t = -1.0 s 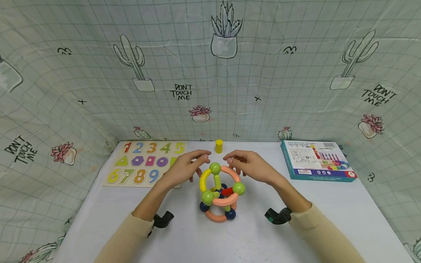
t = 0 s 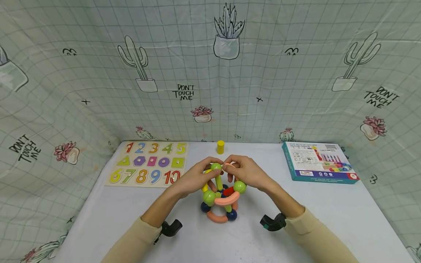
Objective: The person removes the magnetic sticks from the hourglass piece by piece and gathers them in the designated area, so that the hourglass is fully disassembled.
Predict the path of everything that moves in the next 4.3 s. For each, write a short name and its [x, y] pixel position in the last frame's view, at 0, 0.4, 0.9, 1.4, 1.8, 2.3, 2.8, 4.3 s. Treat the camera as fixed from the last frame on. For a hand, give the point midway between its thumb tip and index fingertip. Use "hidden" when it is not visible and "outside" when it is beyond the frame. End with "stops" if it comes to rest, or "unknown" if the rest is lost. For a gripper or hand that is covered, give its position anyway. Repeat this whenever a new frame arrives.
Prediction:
pink curved magnetic stick: [230, 166] [231, 163] [234, 159] [243, 158] [249, 166] [249, 171] [251, 175] hidden
yellow curved magnetic stick: [205, 181] [206, 180] [205, 180] [205, 179] [206, 179] [206, 179] [205, 179] [209, 171]
right hand: [224, 168] [225, 165] [225, 159] [239, 158] [247, 163] [247, 166] [248, 166] [220, 165]

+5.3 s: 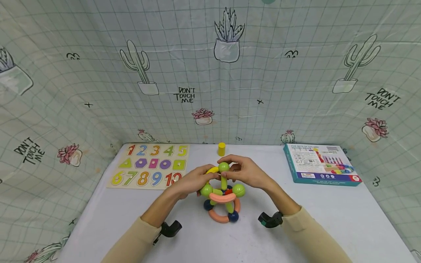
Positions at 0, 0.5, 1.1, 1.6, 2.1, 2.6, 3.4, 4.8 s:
green magnetic ball: [224, 167] [224, 167] [228, 162] [231, 161] [233, 160] [231, 165] [255, 200] [258, 212]
right hand: [222, 169] [222, 169] [226, 161] [229, 160] [232, 160] [231, 164] [254, 199] [258, 210]

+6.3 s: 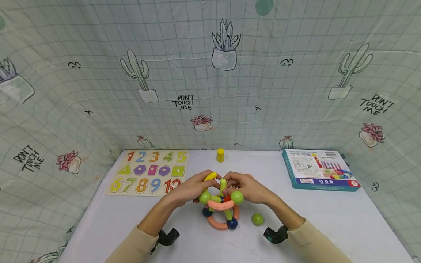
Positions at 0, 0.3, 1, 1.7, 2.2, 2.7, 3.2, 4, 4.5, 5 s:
green straight magnetic stick: [223, 187] [225, 186] [225, 182] [235, 181] [260, 182] [271, 201] stops
yellow curved magnetic stick: [210, 177] [212, 175] [212, 173] [213, 173] [213, 172] [213, 173] [213, 172] [216, 173] [218, 171] [222, 174]
green magnetic ball: [205, 197] [205, 194] [204, 189] [204, 189] [204, 189] [204, 189] [204, 189] [205, 181] [204, 177] [204, 175]
green straight magnetic stick: [216, 199] [215, 196] [215, 193] [215, 192] [214, 193] [215, 193] [215, 193] [216, 191] [214, 188] [214, 187]
pink curved magnetic stick: [221, 206] [219, 203] [216, 200] [216, 200] [216, 200] [215, 200] [215, 200] [214, 197] [211, 194] [209, 192]
left hand: [220, 179] [217, 175] [215, 174] [216, 174] [215, 173] [215, 174] [216, 173] [221, 174] [218, 173] [217, 171]
right hand: [223, 188] [225, 187] [224, 184] [235, 180] [259, 178] [269, 195] [271, 196] [235, 169] [219, 170] [220, 172]

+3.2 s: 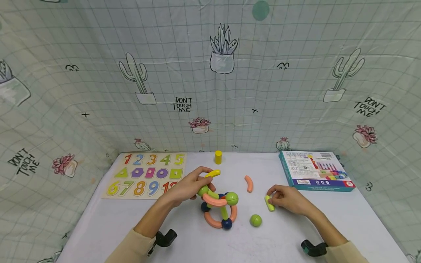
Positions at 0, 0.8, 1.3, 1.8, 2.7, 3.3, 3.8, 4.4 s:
yellow curved magnetic stick: [212, 174] [215, 174] [217, 172] [221, 175] [220, 175] [242, 173] [258, 177] [256, 184]
green magnetic ball: [203, 191] [203, 183] [203, 179] [203, 177] [206, 178] [203, 179] stops
pink curved magnetic stick: [214, 202] [213, 199] [209, 196] [208, 194] [210, 195] [207, 195] stops
right hand: [268, 197] [233, 170] [217, 172] [218, 174] [220, 173] [241, 168] [257, 174] [256, 180]

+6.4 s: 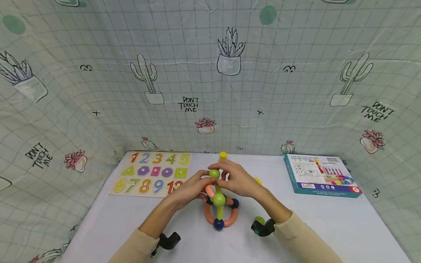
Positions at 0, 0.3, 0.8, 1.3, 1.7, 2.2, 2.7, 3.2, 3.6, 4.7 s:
green magnetic ball: [214, 174] [216, 173] [218, 173] [221, 170] [221, 170] [223, 167] [230, 168] [246, 201] [246, 216] [246, 220]
right hand: [214, 175] [215, 175] [217, 175] [220, 171] [220, 171] [221, 168] [229, 166] [245, 200] [245, 215] [240, 199]

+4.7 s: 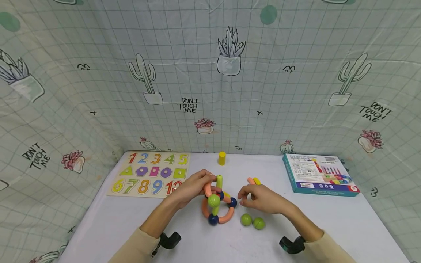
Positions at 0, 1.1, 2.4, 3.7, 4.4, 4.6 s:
green straight magnetic stick: [220, 183] [222, 183] [226, 185] [281, 201] [279, 205] [278, 206]
pink curved magnetic stick: [207, 189] [206, 188] [204, 174] stops
right hand: [240, 199] [222, 187] [223, 188] [277, 195] [275, 200] [275, 200]

